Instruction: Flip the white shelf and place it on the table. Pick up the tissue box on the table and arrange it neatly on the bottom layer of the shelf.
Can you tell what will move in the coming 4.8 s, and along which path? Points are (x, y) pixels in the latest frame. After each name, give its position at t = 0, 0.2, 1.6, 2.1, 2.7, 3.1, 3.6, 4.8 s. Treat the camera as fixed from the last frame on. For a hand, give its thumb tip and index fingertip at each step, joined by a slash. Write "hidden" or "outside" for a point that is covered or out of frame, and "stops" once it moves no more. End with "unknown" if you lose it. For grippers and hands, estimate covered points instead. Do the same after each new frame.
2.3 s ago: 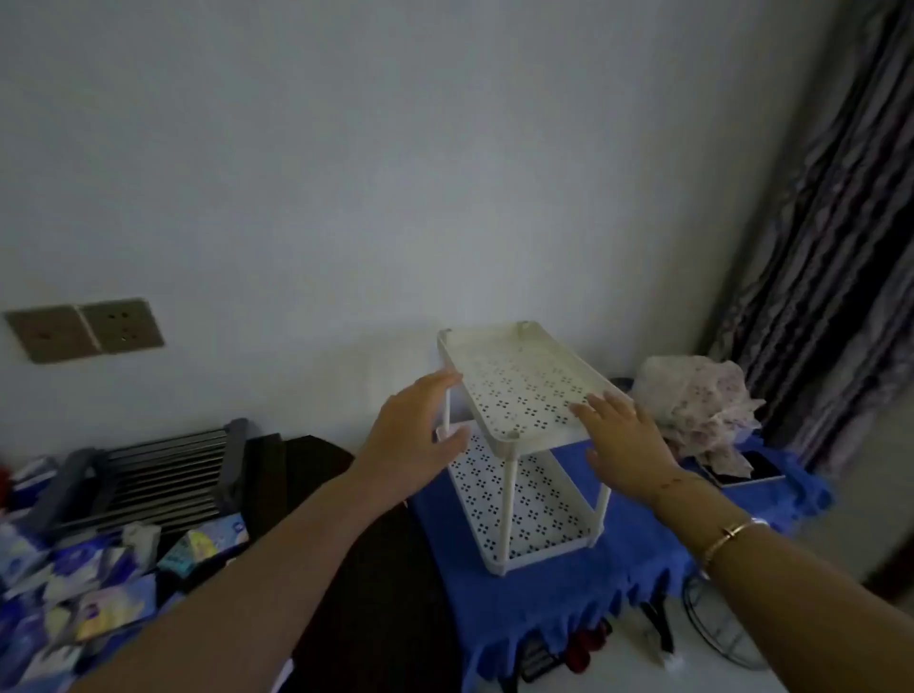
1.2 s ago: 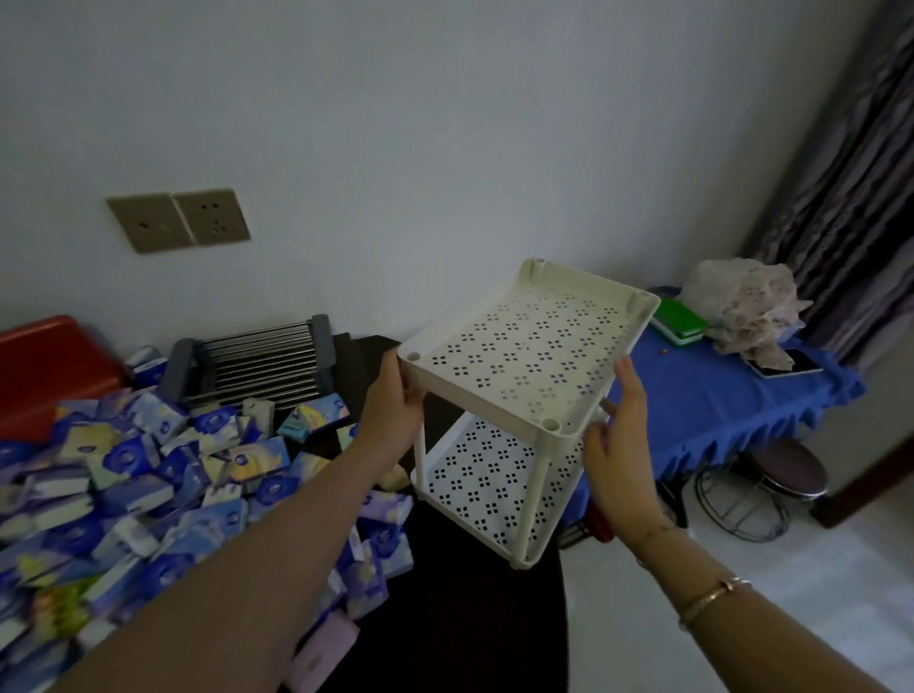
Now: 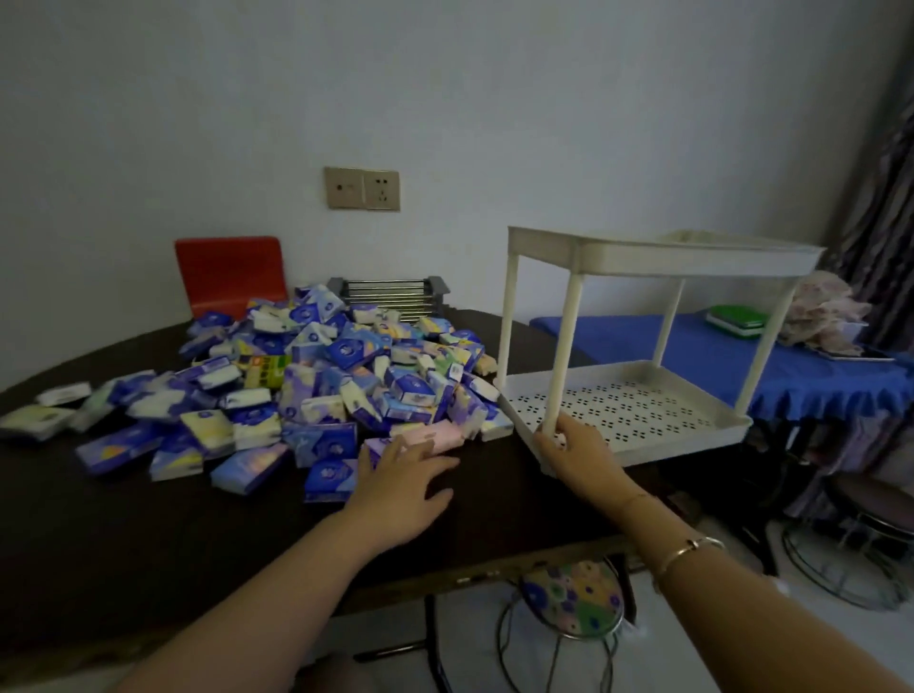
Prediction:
white two-tier shelf: (636, 343) (647, 349) (651, 363) (609, 351) (607, 361) stops
blue tissue pack: (330, 479) (330, 479) (330, 479) (330, 463) (331, 443) (315, 452) (316, 467) (406, 423)
purple and yellow tissue pack: hidden (399, 441) (399, 441) (399, 441) (390, 439) (375, 434) (345, 456) (425, 423)
pale yellow and blue tissue pack: hidden hidden hidden (366, 410) (366, 410) (366, 410) (363, 406) (453, 414)
left hand: (452, 483)/(460, 452) (446, 500)/(452, 466) (476, 424)/(499, 406) (382, 480)/(388, 431) (349, 439)/(331, 417) (304, 419)/(333, 422) (322, 419)/(348, 417) (426, 407)/(405, 377)
right hand: (536, 429)/(534, 429) (540, 448)/(547, 443) (549, 477)/(547, 474) (471, 451)/(475, 438) (391, 458)/(394, 428) (381, 458)/(383, 412) (360, 435)/(345, 420) (409, 457)/(435, 416)

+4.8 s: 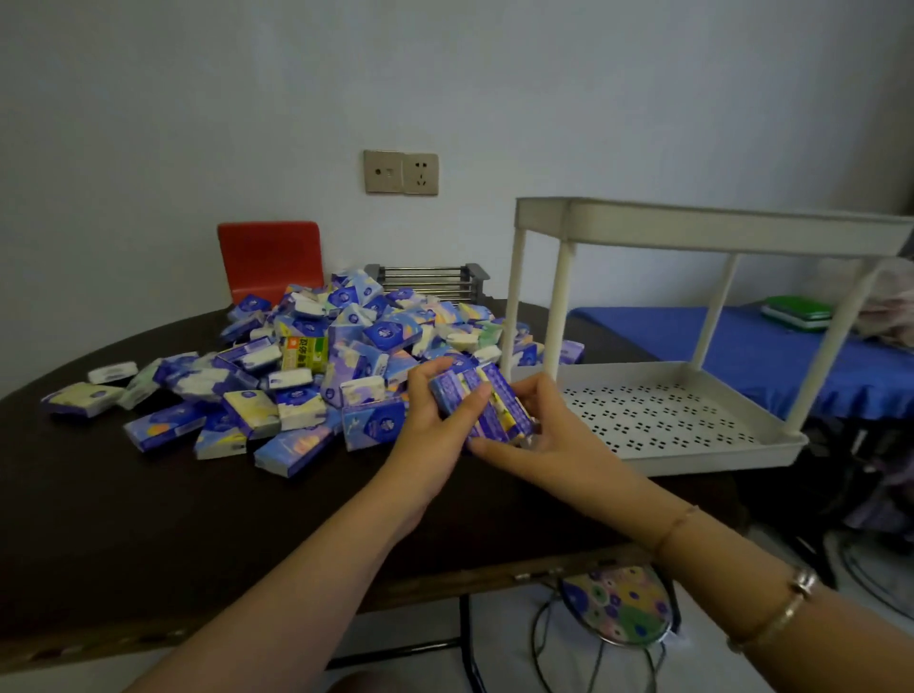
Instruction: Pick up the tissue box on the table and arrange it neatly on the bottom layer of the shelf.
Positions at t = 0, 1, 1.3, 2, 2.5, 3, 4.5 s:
blue tissue pack: (464, 402) (594, 420) (543, 434) (528, 406) (534, 399) (530, 400) (522, 404)
purple and yellow tissue pack: (486, 402) (602, 399) (546, 409) hidden hidden hidden hidden
pale yellow and blue tissue pack: (504, 399) (604, 384) (547, 396) hidden hidden hidden hidden
left hand: (485, 385)/(459, 354) (520, 440)/(552, 435) (506, 431)/(510, 408) (486, 445)/(511, 418) (530, 474)/(535, 458) (507, 468)/(536, 448) (367, 454)/(358, 397)
right hand: (470, 437)/(495, 395) (605, 430)/(600, 383) (550, 440)/(542, 397) (513, 434)/(525, 403) (514, 417)/(544, 379) (517, 418)/(535, 396) (458, 468)/(447, 469)

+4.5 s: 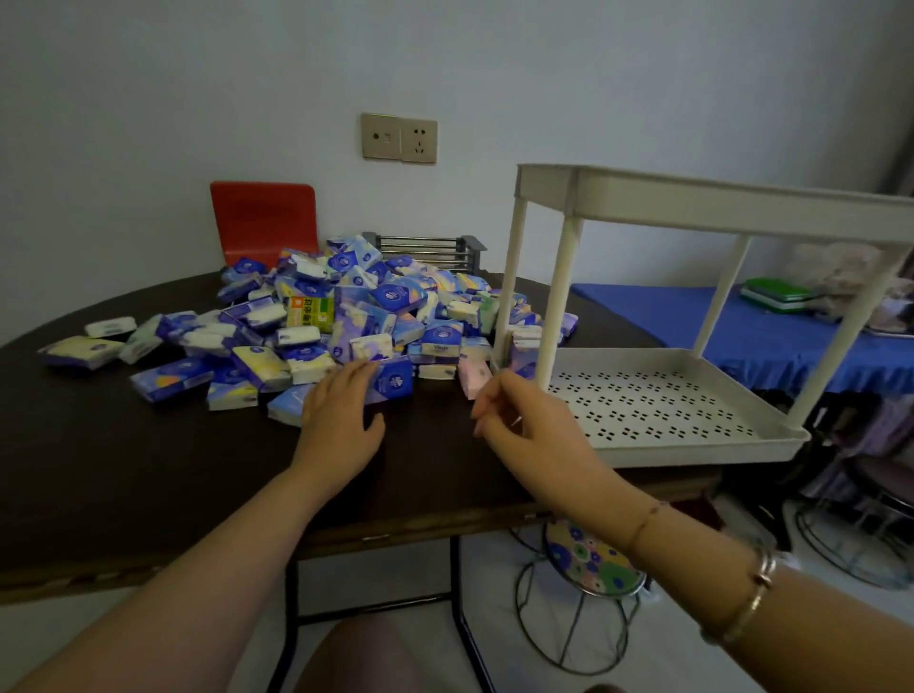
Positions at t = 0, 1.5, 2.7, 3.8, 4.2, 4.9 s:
blue tissue pack: (388, 379) (309, 370) (397, 382) (627, 391) (563, 367) hidden
lilac tissue pack: (371, 347) (348, 372) (405, 415) (632, 414) (561, 393) (553, 390)
blue and white tissue pack: (441, 340) (424, 350) (417, 371) (619, 370) (557, 358) hidden
left hand: (381, 408)/(372, 353) (336, 364)/(308, 353) (407, 425)/(391, 366) (511, 390)/(512, 361) (524, 378)/(521, 353) (538, 381)/(523, 355)
right hand: (480, 412)/(471, 412) (412, 365)/(399, 328) (421, 405)/(420, 366) (620, 429)/(634, 372) (557, 402)/(566, 359) (542, 410)/(541, 373)

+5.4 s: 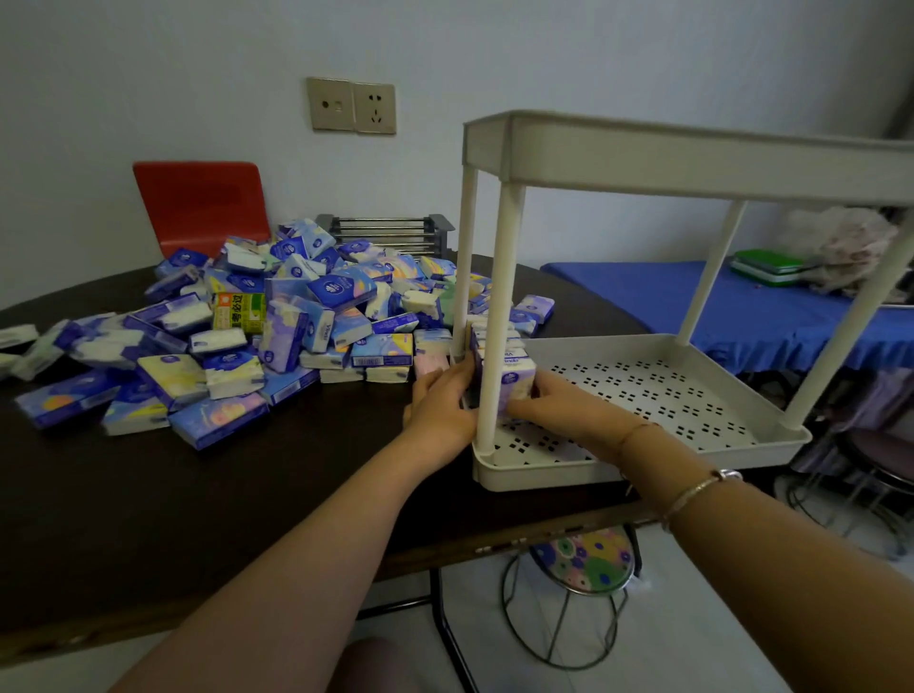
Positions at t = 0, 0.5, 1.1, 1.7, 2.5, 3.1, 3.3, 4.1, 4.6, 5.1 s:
blue and peach tissue pack: (219, 417) (219, 417) (237, 410) (238, 422) (231, 420) (208, 417) (197, 414) (271, 427) (436, 398) (507, 387)
blue tissue pack: (288, 383) (288, 383) (288, 383) (288, 383) (297, 407) (243, 394) (229, 394) (298, 399) (462, 373) (534, 357)
purple tissue pack: (281, 336) (281, 336) (281, 336) (281, 336) (281, 336) (281, 336) (280, 336) (330, 381) (486, 360) (552, 342)
left hand: (518, 401)/(491, 361) (444, 413)/(430, 361) (246, 430)/(242, 382) (244, 431)/(214, 394) (255, 448)/(207, 394) (250, 409)/(199, 368) (232, 405)/(185, 369) (309, 438)/(274, 370) (485, 431)/(450, 335) (566, 442)/(494, 310)
right hand: (497, 411)/(490, 373) (558, 397)/(554, 357) (317, 416)/(301, 394) (258, 413)/(257, 359) (260, 431)/(285, 391) (251, 359)/(261, 393) (286, 388)/(243, 338) (333, 383)/(331, 368) (445, 414)/(478, 359) (523, 396)/(548, 335)

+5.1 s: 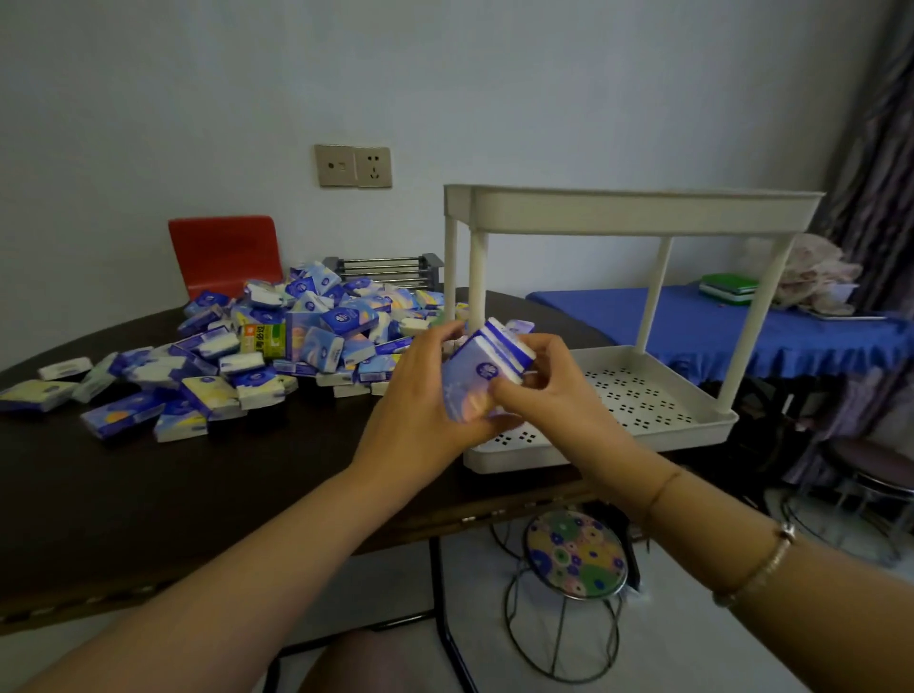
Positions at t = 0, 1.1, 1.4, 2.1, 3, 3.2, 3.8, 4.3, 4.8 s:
blue and peach tissue pack: (476, 377) (490, 420) stops
blue tissue pack: (497, 356) (486, 393) (484, 391) (482, 393) hidden hidden hidden hidden hidden
purple tissue pack: (510, 344) (482, 377) (478, 380) (480, 382) hidden hidden hidden hidden hidden
yellow tissue pack: (211, 396) (211, 396) (211, 396) (211, 396) (211, 396) (211, 396) (201, 410) (218, 409) (199, 418)
yellow and blue tissue pack: (258, 389) (258, 389) (258, 389) (258, 389) (258, 389) (258, 389) (259, 398) (281, 404) (208, 403)
left hand: (518, 413)/(465, 322) (462, 423)/(464, 417) (477, 430)/(467, 401) (487, 436)/(477, 387) (283, 423)/(265, 374) (256, 429)/(233, 377) (216, 413)/(192, 395) (215, 414)/(186, 395) (200, 387)/(179, 360)
right hand: (487, 382)/(505, 338) (480, 427)/(483, 360) (485, 427)/(488, 356) (475, 434)/(483, 426) (339, 422)/(327, 411) (299, 409)/(290, 395) (259, 415)/(245, 387) (274, 414)/(278, 393) (252, 428)/(209, 401)

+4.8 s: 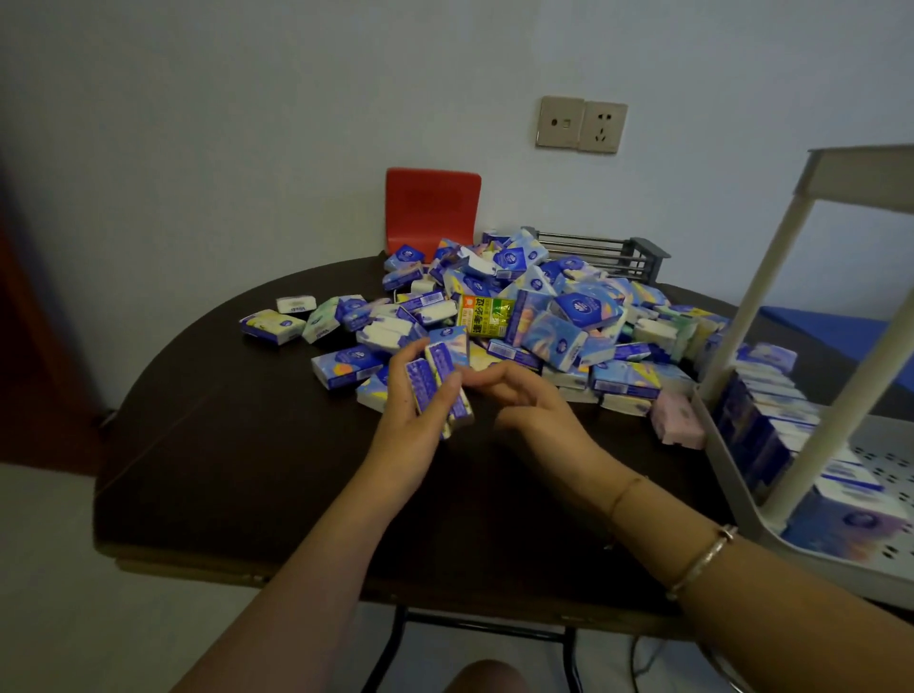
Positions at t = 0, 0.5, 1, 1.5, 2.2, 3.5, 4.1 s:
yellow tissue pack: (426, 391) (450, 406) (495, 399) (746, 431) outside (799, 408) outside
yellow and blue tissue pack: (450, 383) (471, 406) (530, 392) (829, 436) outside (802, 385) outside
light blue tissue pack: (554, 340) (547, 338) (582, 398) (869, 424) outside (799, 373) outside
left hand: (457, 367)/(435, 329) (487, 411)/(461, 363) (547, 440)/(511, 335) (814, 498)/(823, 343) (902, 419)/(805, 360) (837, 435)/(826, 427) (872, 460)/(863, 415)
right hand: (498, 426)/(461, 385) (551, 374)/(539, 339) (602, 345)/(583, 373) (796, 444)/(816, 410) outside (784, 424)/(782, 411) outside

